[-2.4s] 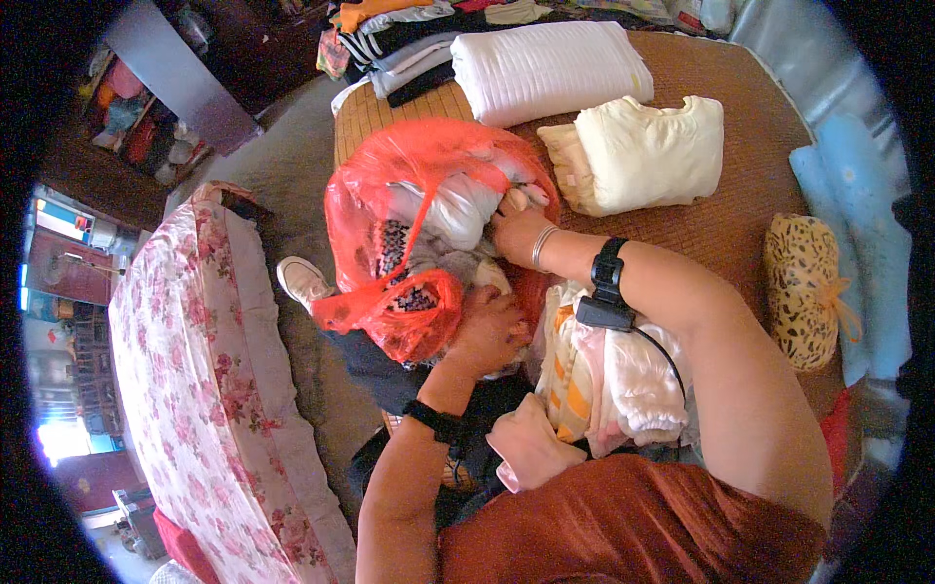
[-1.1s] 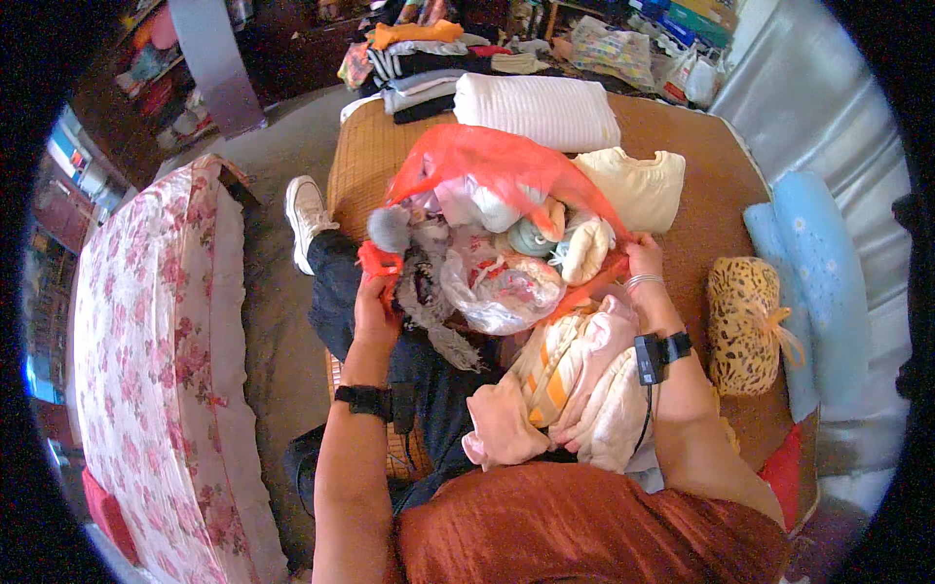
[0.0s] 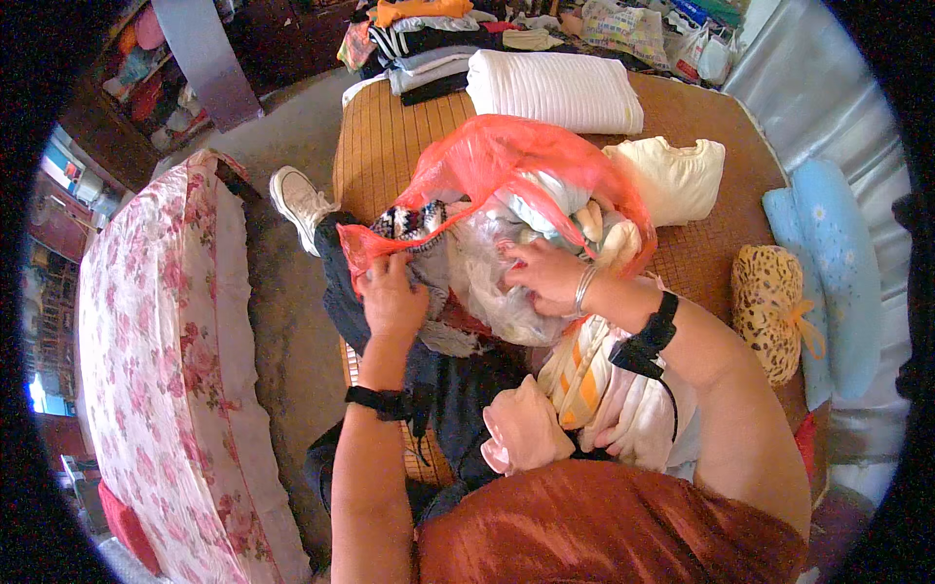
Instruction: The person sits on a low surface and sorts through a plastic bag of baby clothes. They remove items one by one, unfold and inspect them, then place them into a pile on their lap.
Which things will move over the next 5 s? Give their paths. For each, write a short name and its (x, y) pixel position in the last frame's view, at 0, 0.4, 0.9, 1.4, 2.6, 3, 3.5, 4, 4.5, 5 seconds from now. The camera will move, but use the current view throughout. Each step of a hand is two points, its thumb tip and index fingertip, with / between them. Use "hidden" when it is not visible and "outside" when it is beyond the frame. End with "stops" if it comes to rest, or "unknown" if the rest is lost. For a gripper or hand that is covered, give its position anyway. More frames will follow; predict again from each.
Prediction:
large red plastic bag: (511, 197) (507, 206) (499, 213) stops
clear plastic bag with red print: (500, 277) (529, 266) (641, 242) (677, 223) (507, 365) (458, 394) (425, 423) (434, 411) (451, 372) (451, 394)
gray patterned knit hat: (421, 263) (402, 290) (389, 279) (305, 348) (419, 467) stops
light blue pom-pom baby hat: hidden hidden hidden hidden hidden hidden hidden hidden (486, 364) (452, 374)
left hand: (416, 284)/(409, 263) (369, 294)/(374, 306) (377, 304)/(368, 285) (304, 399)/(291, 379) (448, 337)/(445, 305) (392, 381)/(397, 362) (355, 373)/(365, 357) (458, 410)/(456, 378) (440, 399)/(428, 391) (425, 411)/(414, 403)
right hand: (541, 298)/(511, 288) (577, 243)/(562, 226) (696, 214)/(693, 205) (756, 222)/(743, 205) (568, 346)/(598, 332) (552, 347)/(537, 340) (516, 429)/(479, 417) (484, 492)/(471, 483) (554, 411)/(554, 406) (477, 387)/(458, 368)

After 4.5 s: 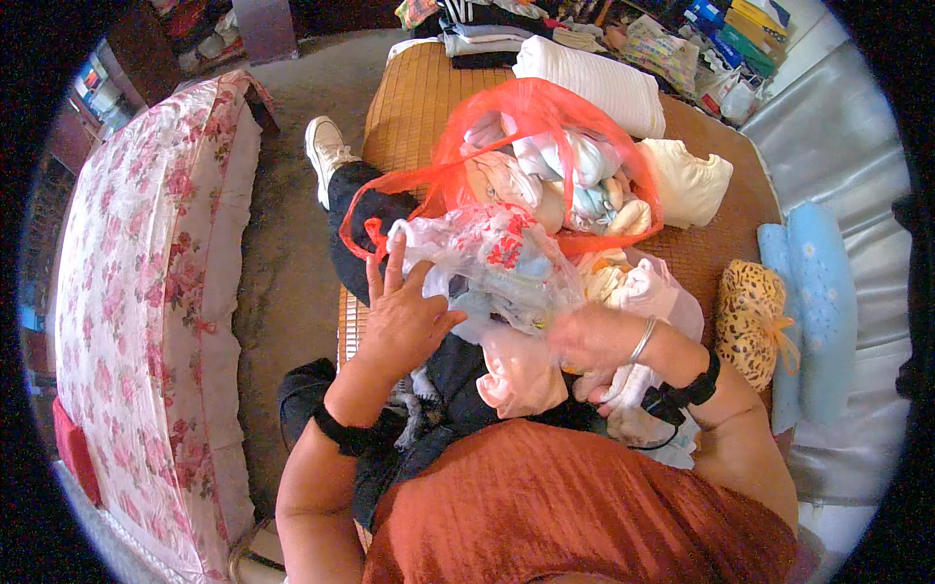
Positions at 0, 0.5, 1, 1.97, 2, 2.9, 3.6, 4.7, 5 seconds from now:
clear plastic bag with red print: (489, 270) (491, 286) (490, 265) (459, 262) stops
light blue pom-pom baby hat: (504, 292) (470, 296) (493, 261) (372, 302) (372, 305) (393, 362) (447, 389) (287, 327) (308, 311)
left hand: (453, 319)/(441, 310) (433, 331)/(423, 321) (436, 315)/(425, 291) (313, 307)/(330, 286) (310, 309)/(328, 289) (317, 373)/(340, 346) (384, 335)/(440, 340) (333, 320)/(290, 289) (305, 300)/(298, 280)
right hand: (559, 351)/(559, 347) (491, 313)/(477, 290) (532, 273)/(516, 247) (443, 306)/(427, 284) (441, 311)/(427, 289) (440, 261)/(404, 275) (384, 335)/(359, 329) (360, 371)/(333, 303) (388, 331)/(380, 277)

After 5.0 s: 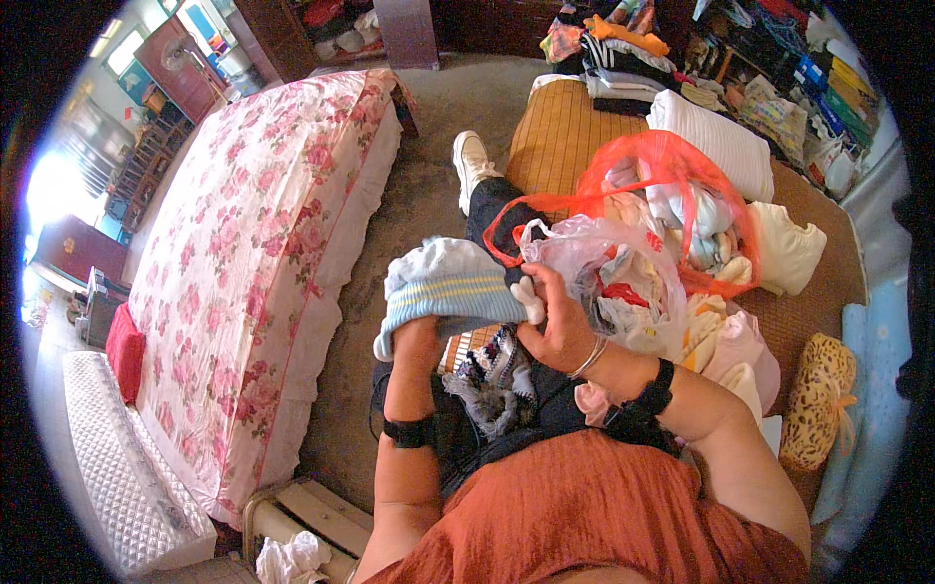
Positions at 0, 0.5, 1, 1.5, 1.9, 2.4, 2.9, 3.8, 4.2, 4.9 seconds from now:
light blue pom-pom baby hat: (450, 289) (418, 303) (457, 312) (494, 312) (506, 309) (542, 283) (480, 303) (541, 335) (561, 376) (767, 264)
left hand: (443, 282)/(439, 264) (383, 337)/(401, 302) (396, 323)/(439, 293) (508, 327)/(513, 294) (542, 333)/(534, 291) (532, 318)/(533, 291) (400, 304)/(456, 264) (473, 322)/(495, 294) (500, 367)/(508, 352) (616, 276)/(605, 265)
right hand: (523, 320)/(530, 271) (477, 397)/(464, 372) (499, 302)/(500, 257) (548, 259)/(532, 239) (533, 283)/(511, 279) (560, 242)/(545, 245) (544, 298)/(524, 292) (558, 337)/(533, 314) (590, 394)/(552, 367) (799, 275)/(799, 251)

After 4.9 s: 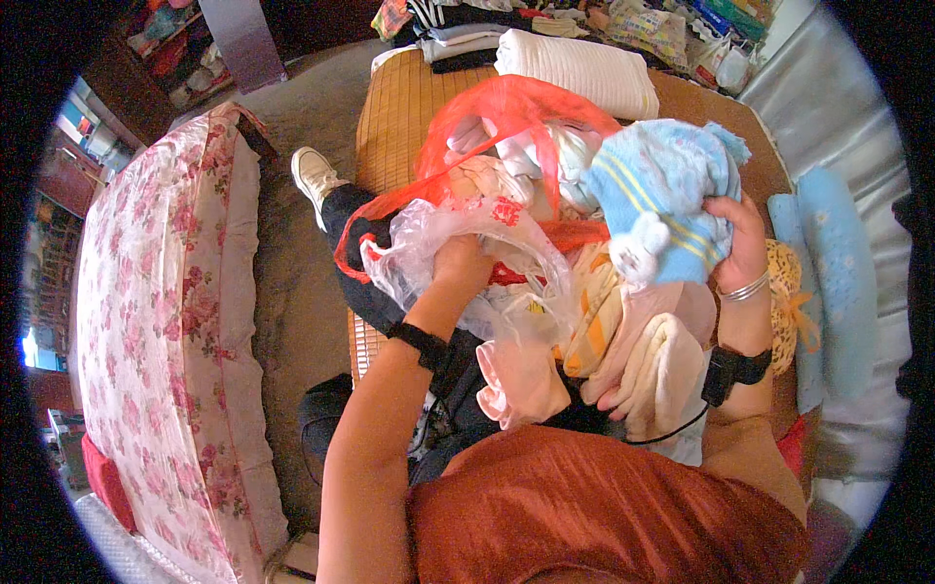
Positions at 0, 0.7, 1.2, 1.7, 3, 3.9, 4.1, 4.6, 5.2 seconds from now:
light blue pom-pom baby hat: (662, 197) (626, 216) (610, 283) (641, 340) (588, 320) stops
small pale blue baby sock: hidden (431, 297) (441, 308) (461, 307) (472, 312) (460, 309) (451, 300) (445, 329) (469, 331)
left hand: (489, 252)/(475, 242) (388, 276)/(420, 268) (423, 326)/(443, 281) (443, 314)/(448, 295) (408, 324)/(447, 318) (434, 347)/(434, 313) (433, 345)/(434, 310) (445, 343)/(438, 309) (443, 353)/(451, 344)
right hand: (708, 200)/(702, 171) (667, 218)/(654, 180) (676, 250)/(642, 213) (639, 313)/(632, 281) (494, 301)/(484, 289) (493, 273)/(488, 268) (472, 307)/(473, 295) (454, 343)/(456, 335) (475, 322)/(473, 302)

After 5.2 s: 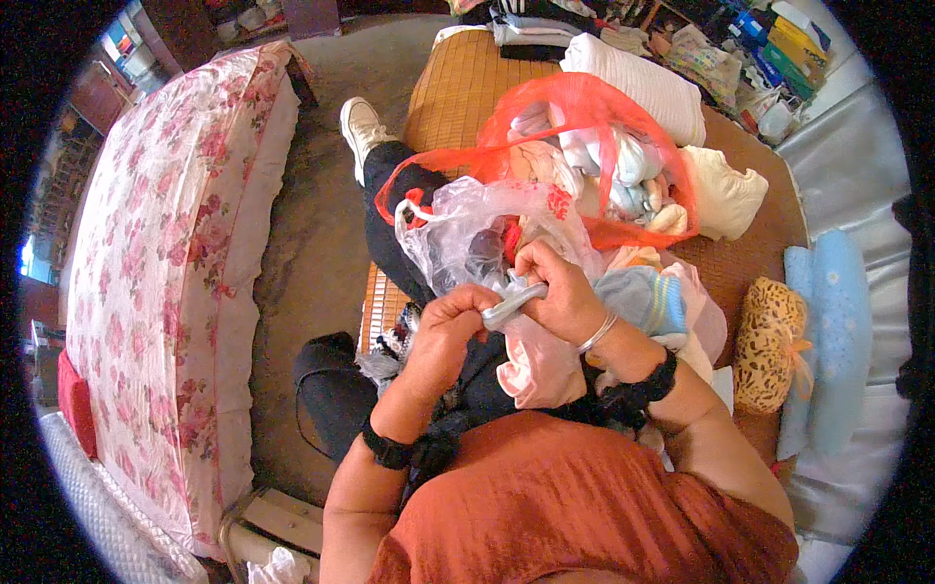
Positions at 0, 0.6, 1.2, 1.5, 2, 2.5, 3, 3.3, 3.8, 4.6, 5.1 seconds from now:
clear plastic bag with red print: (489, 237) (489, 237) (489, 237) (489, 237) (489, 237) (500, 237) (505, 233) (492, 236) (439, 308) stops
small pale blue baby sock: (513, 301) (543, 286) (510, 288) (502, 279) (531, 316) (522, 249) (538, 245) (548, 242) (633, 149) (583, 134) hidden
white baby garment with tiger print: hidden hidden hidden hidden (544, 283) (536, 286) (531, 288) (544, 277) (566, 226) (440, 238) (342, 278)
left hand: (484, 317)/(494, 309) (553, 348)/(541, 324) (440, 253)/(456, 271) (382, 245)/(399, 256) (458, 327)/(458, 343) (509, 351)/(507, 324) (498, 314)/(502, 281) (493, 313)/(483, 268) (519, 293)/(521, 259) (301, 318)/(303, 300) (235, 359)/(215, 309)
right hand: (517, 294)/(522, 273) (523, 266)/(531, 268) (540, 292)/(537, 275) (562, 282)/(565, 264) (582, 317)/(597, 310) (533, 254)/(518, 242) (549, 308)/(545, 276) (569, 257)/(551, 246) (640, 185)/(621, 162) (581, 169)/(566, 144) (473, 156)/(460, 118)

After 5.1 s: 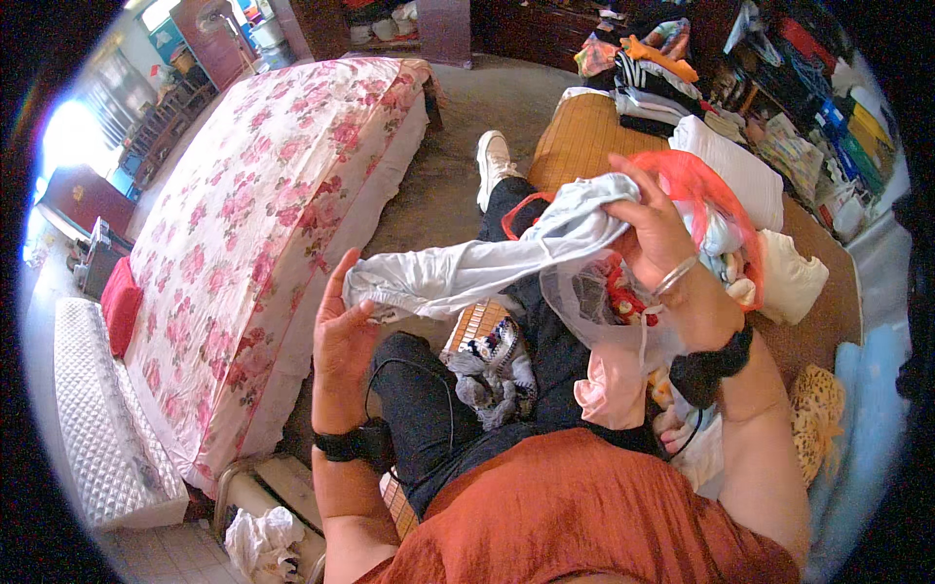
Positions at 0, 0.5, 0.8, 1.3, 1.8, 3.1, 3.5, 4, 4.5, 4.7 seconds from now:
white baby garment with tiger print: (489, 263) (403, 255) (370, 266) (359, 286) (464, 250) (603, 254) stops
left hand: (367, 299)/(358, 256) (244, 293)/(241, 270) (226, 308)/(229, 287) (209, 336)/(222, 325) (237, 269)/(255, 262) (572, 336)/(581, 322) (543, 335)/(543, 328) (545, 306)/(545, 307) (524, 292)/(530, 296) (519, 293)/(525, 298)
right hand: (610, 198)/(604, 169) (532, 168)/(530, 164) (473, 182)/(452, 179) (507, 154)/(501, 142) (653, 118)/(635, 95) (676, 203)/(670, 191) (674, 214)/(675, 200) (608, 308)/(610, 290) (624, 325)/(627, 315) (627, 351)/(632, 337)

